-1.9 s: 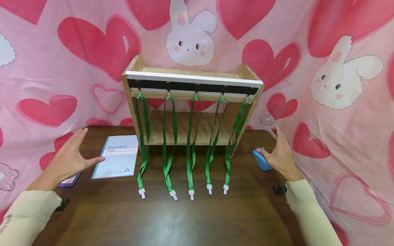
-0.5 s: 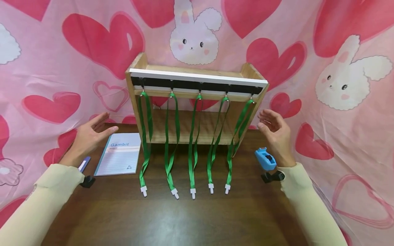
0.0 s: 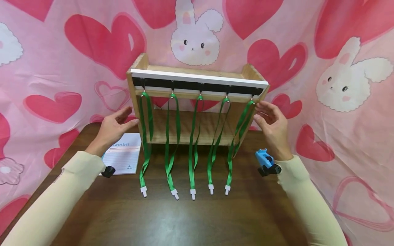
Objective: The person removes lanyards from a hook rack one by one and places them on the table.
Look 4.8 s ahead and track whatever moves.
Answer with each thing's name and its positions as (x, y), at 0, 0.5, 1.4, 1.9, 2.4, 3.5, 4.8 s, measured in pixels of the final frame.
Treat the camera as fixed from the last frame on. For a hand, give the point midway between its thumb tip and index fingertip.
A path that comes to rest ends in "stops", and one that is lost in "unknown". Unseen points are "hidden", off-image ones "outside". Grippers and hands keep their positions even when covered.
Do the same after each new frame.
left hand: (132, 112) (139, 114) stops
right hand: (259, 108) (255, 104) (251, 102) (249, 102) (247, 102) (249, 103) (261, 111)

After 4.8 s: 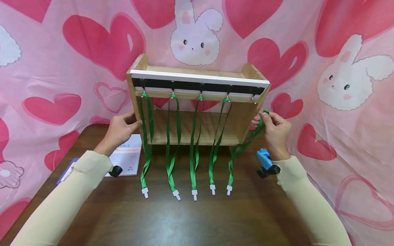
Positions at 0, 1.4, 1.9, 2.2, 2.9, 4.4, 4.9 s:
green lanyard with white clip: (241, 147) (243, 161) (243, 165) (240, 167) (236, 172) stops
right hand: (263, 111) (256, 141) (254, 148) (248, 153) (241, 162) (241, 165) (245, 161)

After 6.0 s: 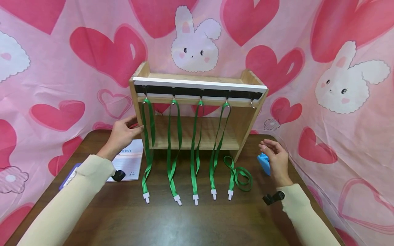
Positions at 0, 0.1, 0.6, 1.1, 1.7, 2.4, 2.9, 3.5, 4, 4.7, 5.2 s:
right hand: (265, 143) (267, 139) (266, 118) (255, 113) (238, 110) (229, 109) (224, 108) stops

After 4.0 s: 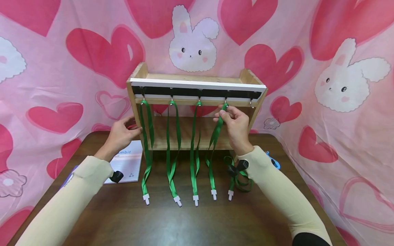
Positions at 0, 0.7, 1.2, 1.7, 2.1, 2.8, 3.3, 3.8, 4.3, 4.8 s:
green lanyard with white clip: (212, 146) (214, 146) (215, 146) (216, 147) (217, 149) (214, 156) (216, 162) (218, 169) (212, 176) (211, 177)
right hand: (220, 108) (221, 106) (222, 107) (224, 109) (225, 111) (225, 126) (225, 135) (224, 144) (215, 154) (214, 157)

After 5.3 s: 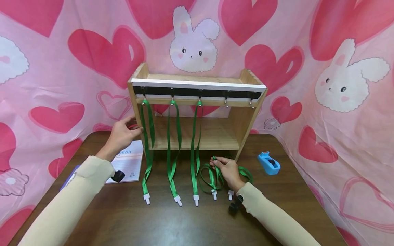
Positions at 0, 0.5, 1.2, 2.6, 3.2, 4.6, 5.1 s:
right hand: (212, 160) (212, 163) (212, 164) (219, 148) (223, 133) (207, 109) (202, 108)

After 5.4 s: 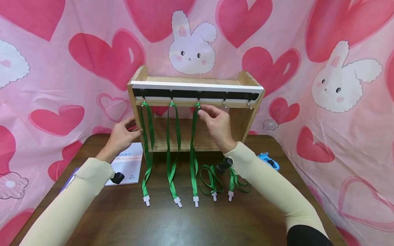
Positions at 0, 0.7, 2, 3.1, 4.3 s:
green lanyard with white clip: (193, 151) (190, 151) (192, 151) (192, 164) (191, 181)
right hand: (198, 108) (190, 109) (194, 111) (199, 139) (195, 159)

